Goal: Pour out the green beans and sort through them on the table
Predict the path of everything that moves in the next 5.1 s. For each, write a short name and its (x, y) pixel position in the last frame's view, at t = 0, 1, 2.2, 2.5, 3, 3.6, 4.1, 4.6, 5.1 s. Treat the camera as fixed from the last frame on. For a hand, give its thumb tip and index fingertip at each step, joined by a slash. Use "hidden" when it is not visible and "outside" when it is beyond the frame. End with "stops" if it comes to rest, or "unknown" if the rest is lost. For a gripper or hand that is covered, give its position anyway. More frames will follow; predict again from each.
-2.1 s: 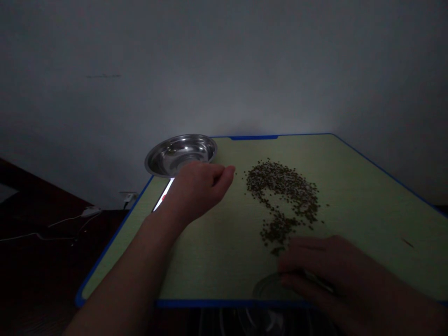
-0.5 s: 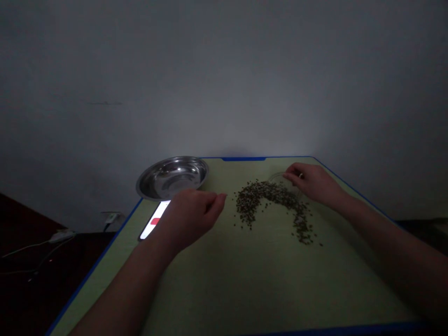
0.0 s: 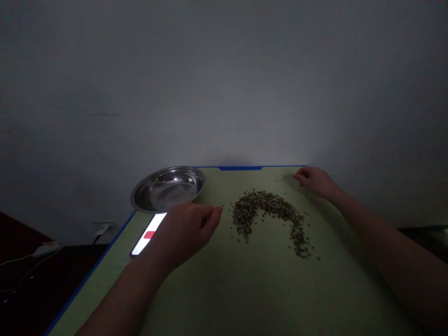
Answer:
clear plastic protractor: (293, 181) (286, 210) (296, 256) (286, 255) (273, 253) (269, 264) (270, 302) (270, 333) (261, 284)
pile of green beans: (269, 211) (269, 216) (260, 224) (258, 225) (256, 220) (267, 225) stops
right hand: (295, 175)/(297, 182) (275, 198)/(285, 208) (283, 238)/(290, 248) (274, 236)/(280, 244) (265, 235)/(270, 241) (259, 249)/(265, 254) (258, 282)/(265, 288) (255, 315)/(260, 322) (252, 273)/(259, 282)

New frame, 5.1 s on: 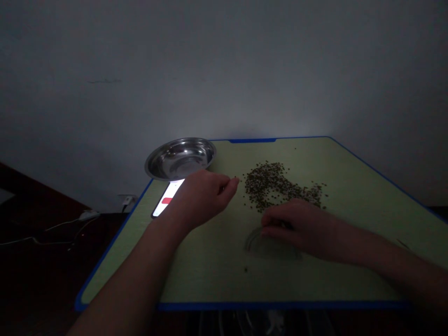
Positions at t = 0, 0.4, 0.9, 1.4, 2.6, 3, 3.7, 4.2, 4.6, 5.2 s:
clear plastic protractor: (272, 243) (266, 272) (287, 260) (361, 194) (259, 163) (253, 174) (268, 201) (279, 223) (306, 232) (319, 243)
pile of green beans: (279, 189) (279, 189) (279, 189) (279, 189) (279, 189) (276, 194) (273, 204) (270, 198) (276, 203) (276, 203)
right hand: (263, 234)/(269, 242) (256, 257)/(260, 262) (280, 243)/(285, 252) (361, 182)/(360, 190) (255, 155)/(257, 156) (245, 168)/(246, 170) (265, 190)/(270, 194) (276, 212)/(278, 219) (297, 218)/(296, 223) (305, 227)/(309, 235)

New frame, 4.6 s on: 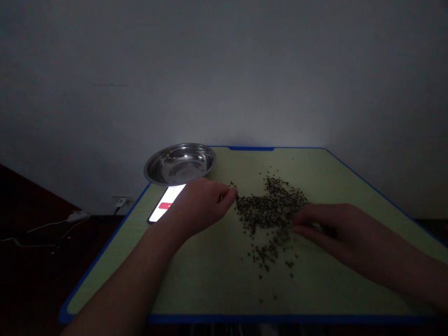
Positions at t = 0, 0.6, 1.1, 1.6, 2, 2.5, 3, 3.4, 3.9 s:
clear plastic protractor: (302, 243) (315, 254) (306, 270) (286, 274) (279, 293) (279, 291) (328, 233) (327, 195) (288, 196)
right hand: (293, 228)/(293, 234) (301, 238)/(305, 245) (286, 247)/(289, 257) (272, 253)/(278, 263) (265, 271)/(267, 278) (268, 271)/(272, 282) (315, 219)/(319, 229) (320, 187)/(330, 199) (277, 188)/(289, 197)

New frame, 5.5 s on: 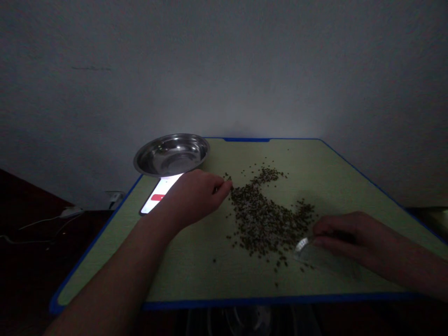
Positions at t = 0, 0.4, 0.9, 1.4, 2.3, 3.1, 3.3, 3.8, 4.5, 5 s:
clear plastic protractor: (323, 257) (320, 271) (314, 279) (291, 279) (324, 270) (311, 271) (307, 275) (293, 278) (272, 285) (223, 253)
left hand: (233, 186)/(215, 204) (233, 186)/(214, 204) (233, 187)/(214, 205) (234, 187)/(214, 204) (233, 186)/(215, 204) (233, 187)/(215, 205) (232, 187)/(215, 206) (233, 188)/(215, 207) (232, 187)/(215, 206) (223, 177)/(208, 196)
right hand: (312, 240)/(318, 251) (301, 250)/(309, 263) (292, 255)/(302, 267) (277, 267)/(281, 277) (313, 252)/(310, 263) (295, 244)/(293, 251) (291, 248)/(289, 253) (280, 250)/(275, 257) (266, 272)/(265, 282) (220, 241)/(223, 245)

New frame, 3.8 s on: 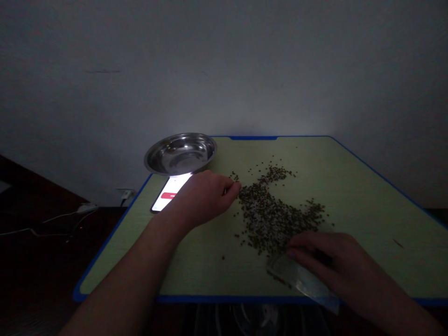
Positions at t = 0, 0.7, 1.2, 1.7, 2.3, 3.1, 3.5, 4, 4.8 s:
clear plastic protractor: (302, 277) (281, 283) (231, 250) (288, 203) (320, 149) (256, 161) (233, 172) (229, 200) (250, 198)
pile of green beans: (274, 216) (274, 216) (274, 216) (278, 195) (287, 190) (287, 190) (269, 195) (263, 206) (296, 207)
left hand: (241, 186)/(223, 205) (239, 185)/(223, 204) (231, 175)/(216, 194) (227, 172)/(214, 192) (221, 170)/(210, 190) (212, 159)/(201, 180) (206, 153)/(198, 175) (204, 150)/(201, 171) (239, 194)/(242, 192)
right hand: (289, 249)/(284, 255) (275, 270)/(274, 280) (228, 239)/(232, 242) (286, 189)/(290, 194) (317, 144)/(318, 145) (251, 154)/(252, 151) (226, 165)/(230, 166) (219, 193)/(224, 191) (257, 192)/(253, 191)

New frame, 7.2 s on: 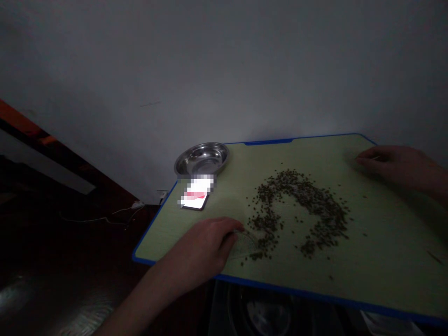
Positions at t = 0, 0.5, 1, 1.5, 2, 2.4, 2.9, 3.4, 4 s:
clear plastic protractor: (242, 245) (250, 244) (246, 244) (250, 249) (260, 250) (271, 267) (280, 273) (236, 247) (284, 215)
pile of green beans: (300, 207) (300, 207) (300, 207) (300, 207) (300, 207) (300, 207) (300, 207) (300, 207) (312, 201)
left hand: (237, 236)/(246, 234) (249, 235)/(259, 234) (243, 237)/(253, 235) (245, 239)/(256, 238) (254, 239)/(264, 241) (266, 253)/(278, 259) (270, 260)/(289, 261) (232, 238)/(240, 239) (277, 207)/(279, 210)

